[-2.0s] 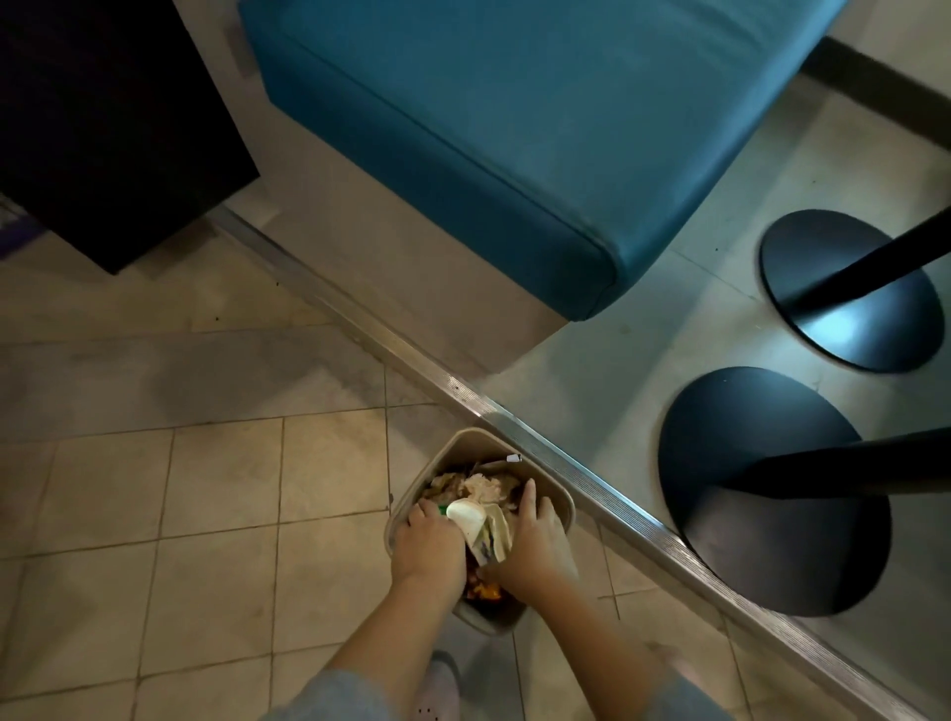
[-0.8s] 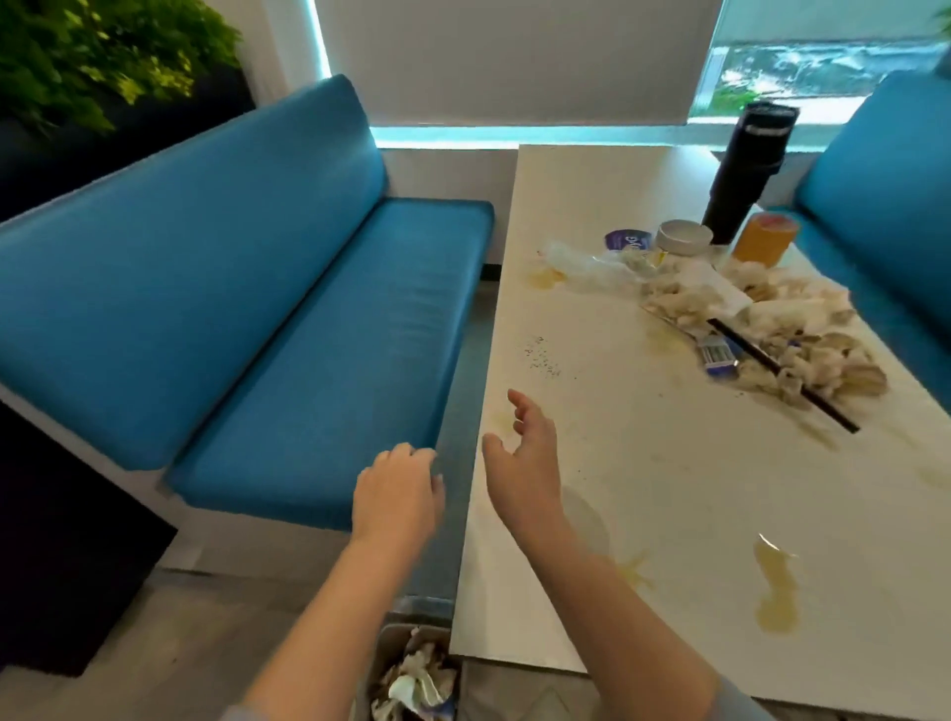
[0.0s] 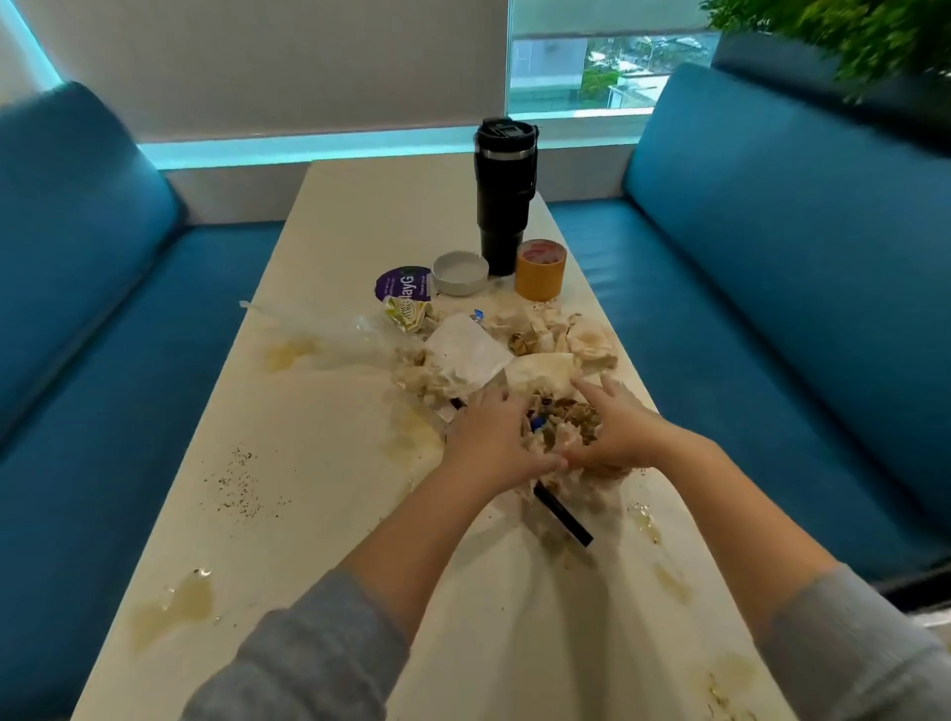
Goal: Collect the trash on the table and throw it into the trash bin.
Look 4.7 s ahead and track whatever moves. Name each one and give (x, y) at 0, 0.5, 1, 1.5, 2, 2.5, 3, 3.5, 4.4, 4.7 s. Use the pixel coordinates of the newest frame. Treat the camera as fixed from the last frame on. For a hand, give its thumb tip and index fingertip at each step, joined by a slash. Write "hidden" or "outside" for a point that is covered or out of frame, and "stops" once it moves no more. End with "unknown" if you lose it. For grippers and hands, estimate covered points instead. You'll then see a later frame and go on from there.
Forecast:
bunch of crumpled tissues, wrapper and black straw: (553, 434) (545, 446) (539, 436) (481, 419) (319, 490) outside outside outside outside outside
left hand: (567, 457)/(531, 389) (530, 460)/(532, 425) (512, 441)/(518, 405) (446, 408)/(442, 373) (256, 483)/(252, 439) outside outside outside outside outside
right hand: (557, 458)/(573, 372) (567, 458)/(564, 426) (575, 425)/(579, 423) (553, 394)/(563, 403) (384, 475)/(395, 493) outside outside outside outside outside

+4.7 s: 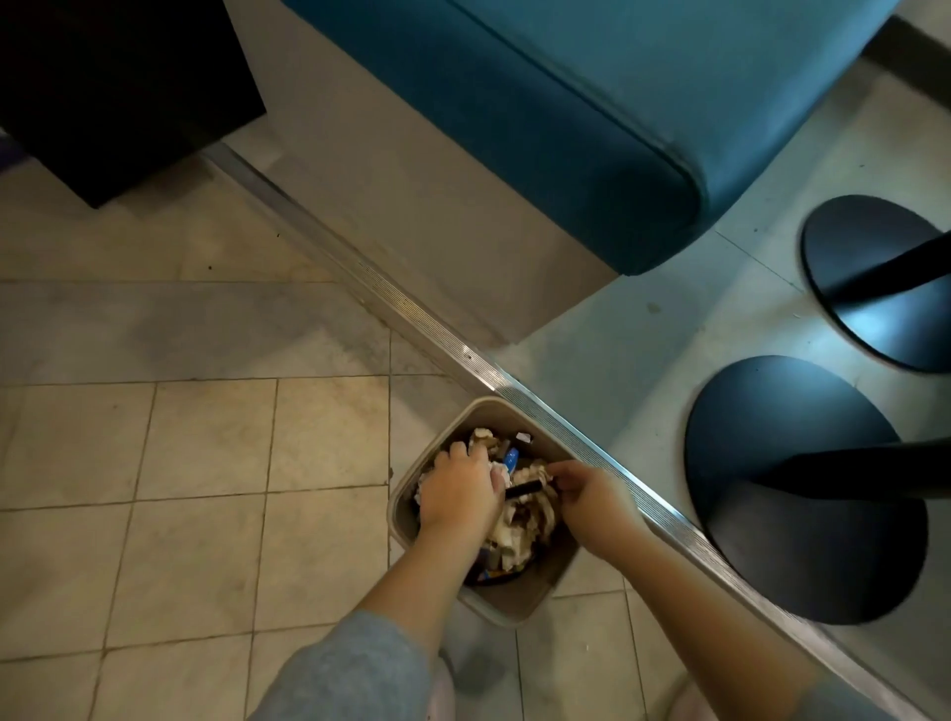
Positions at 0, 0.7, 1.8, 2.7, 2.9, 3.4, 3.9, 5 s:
bunch of crumpled tissues, wrapper and black straw: (508, 502) (535, 538) stops

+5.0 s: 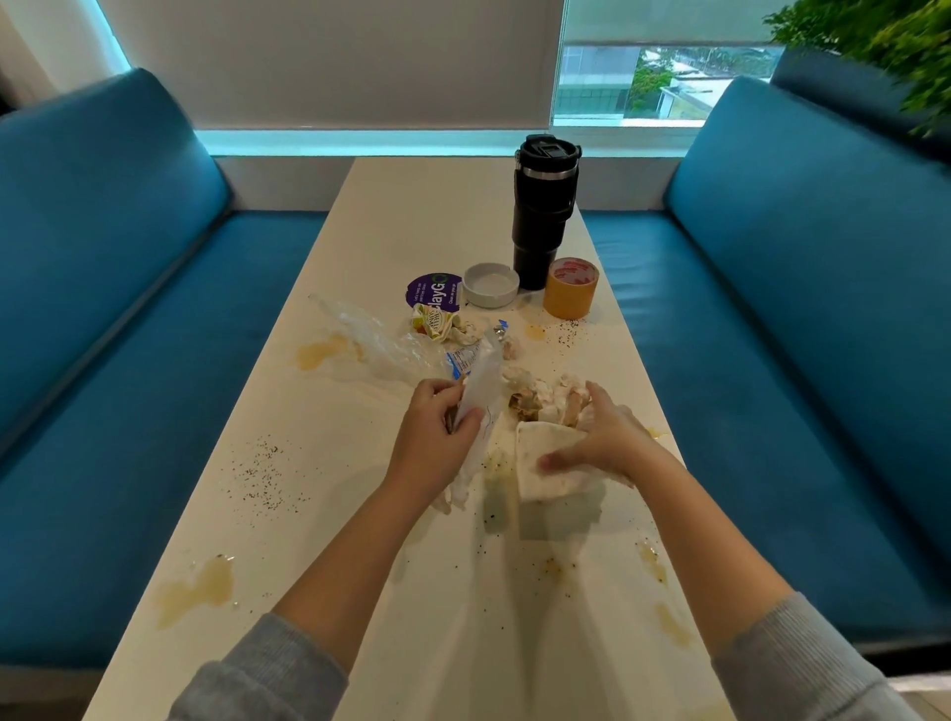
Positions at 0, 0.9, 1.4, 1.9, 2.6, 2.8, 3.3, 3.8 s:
white paper napkin with scraps: (477, 407) outside outside outside outside outside outside outside
folded cream napkin with crumpled tissue: (556, 452) outside outside outside outside outside outside hidden
left hand: (480, 405)/(479, 402) outside outside outside outside outside outside outside
right hand: (533, 464)/(585, 382) outside/(46, 611) outside outside outside outside outside outside

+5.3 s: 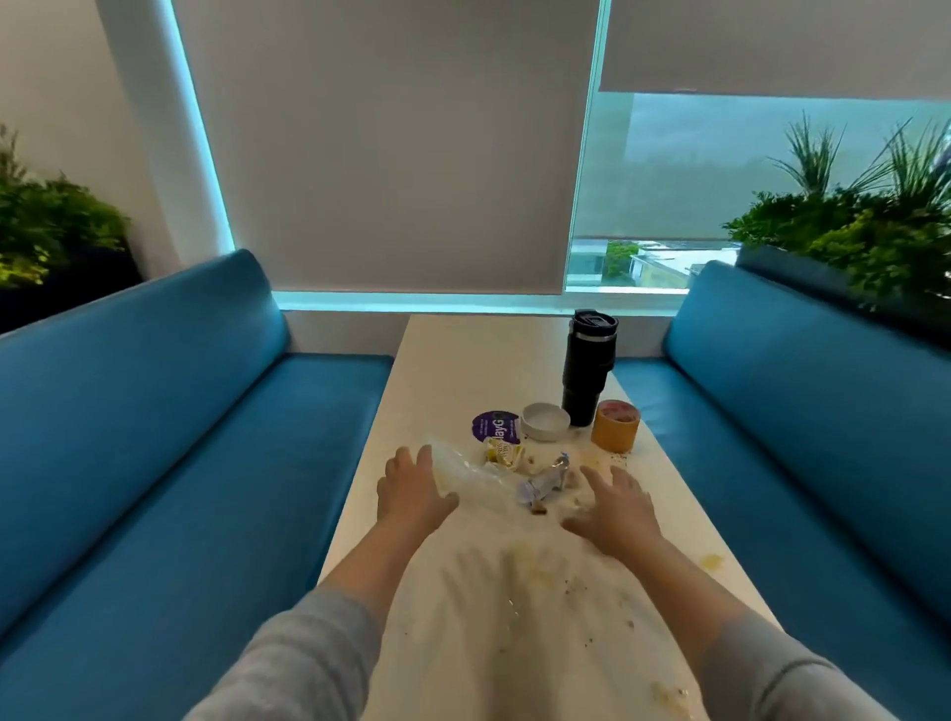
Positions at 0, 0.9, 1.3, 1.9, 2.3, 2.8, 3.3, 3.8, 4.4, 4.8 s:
yellow wrapper with clear plastic: (501, 453) (501, 453) (517, 459) (508, 459) (474, 476) (165, 683) outside outside outside outside
blue and silver wrapper: (544, 483) (544, 483) (531, 484) (551, 493) (534, 490) (245, 709) outside outside outside outside
left hand: (456, 488)/(424, 442) (482, 470)/(492, 434) (507, 475)/(524, 439) (503, 469)/(514, 446) (473, 490)/(477, 458) (195, 696)/(199, 637) outside outside outside outside
right hand: (560, 516)/(582, 464) (564, 442)/(554, 430) (514, 501)/(525, 452) (550, 507)/(560, 496) (524, 500)/(539, 509) (229, 710)/(268, 680) outside outside outside outside

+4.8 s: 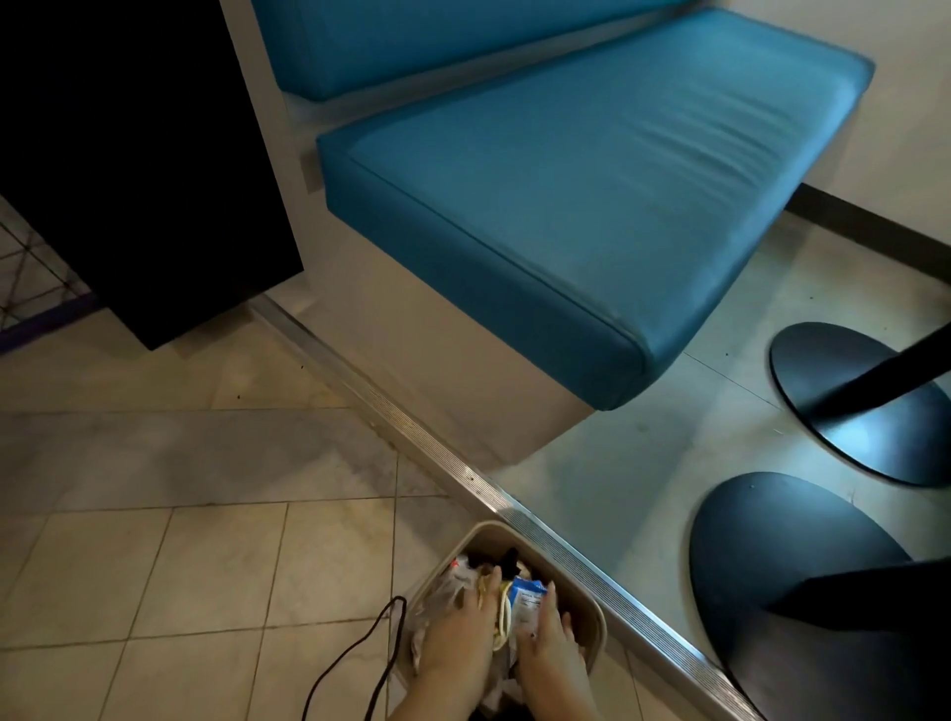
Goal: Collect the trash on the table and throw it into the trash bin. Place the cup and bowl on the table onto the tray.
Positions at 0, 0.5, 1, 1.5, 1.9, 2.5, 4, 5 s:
yellow wrapper with clear plastic: (496, 610) (482, 591) (485, 589) (522, 610) (522, 610) hidden hidden hidden
left hand: (483, 619)/(492, 559) (519, 650)/(481, 589) (481, 628)/(475, 576) (504, 605)/(488, 558) (555, 253)/(538, 169) unknown
right hand: (524, 612)/(556, 576) (507, 626)/(514, 577) (508, 629)/(524, 585) (574, 603)/(573, 527) (852, 372)/outside unknown

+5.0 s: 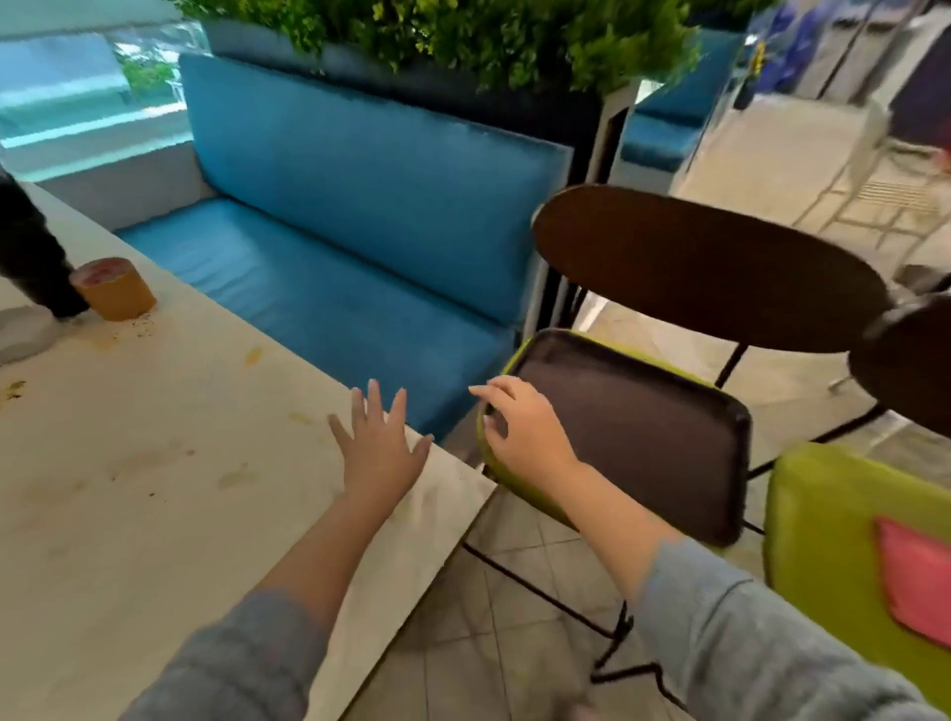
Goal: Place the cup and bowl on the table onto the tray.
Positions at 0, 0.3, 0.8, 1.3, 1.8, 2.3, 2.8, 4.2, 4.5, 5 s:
small white bowl: (21, 334) (21, 334) (21, 334) (21, 334) (21, 334) (21, 334) (21, 334) (26, 327) (30, 327) (101, 334)
orange cup-like roll: (114, 288) (114, 288) (114, 288) (114, 288) (114, 288) (114, 288) (114, 288) (119, 290) (118, 275) (166, 284)
left hand: (427, 429)/(398, 383) (584, 444)/(552, 391) (842, 556)/(799, 490) (889, 627)/(840, 556) (866, 618)/(822, 557) (651, 477)/(630, 462) (286, 401)/(272, 394) (81, 311)/outside (82, 313)/outside (143, 327)/(64, 313)
right hand: (491, 421)/(475, 391) (667, 447)/(658, 413) (929, 571)/(926, 524) (933, 614)/(922, 574) (929, 597)/(913, 574) (675, 469)/(662, 452) (351, 374)/(351, 354) (98, 291)/(111, 241) (98, 280)/(116, 228) (137, 291)/(161, 237)

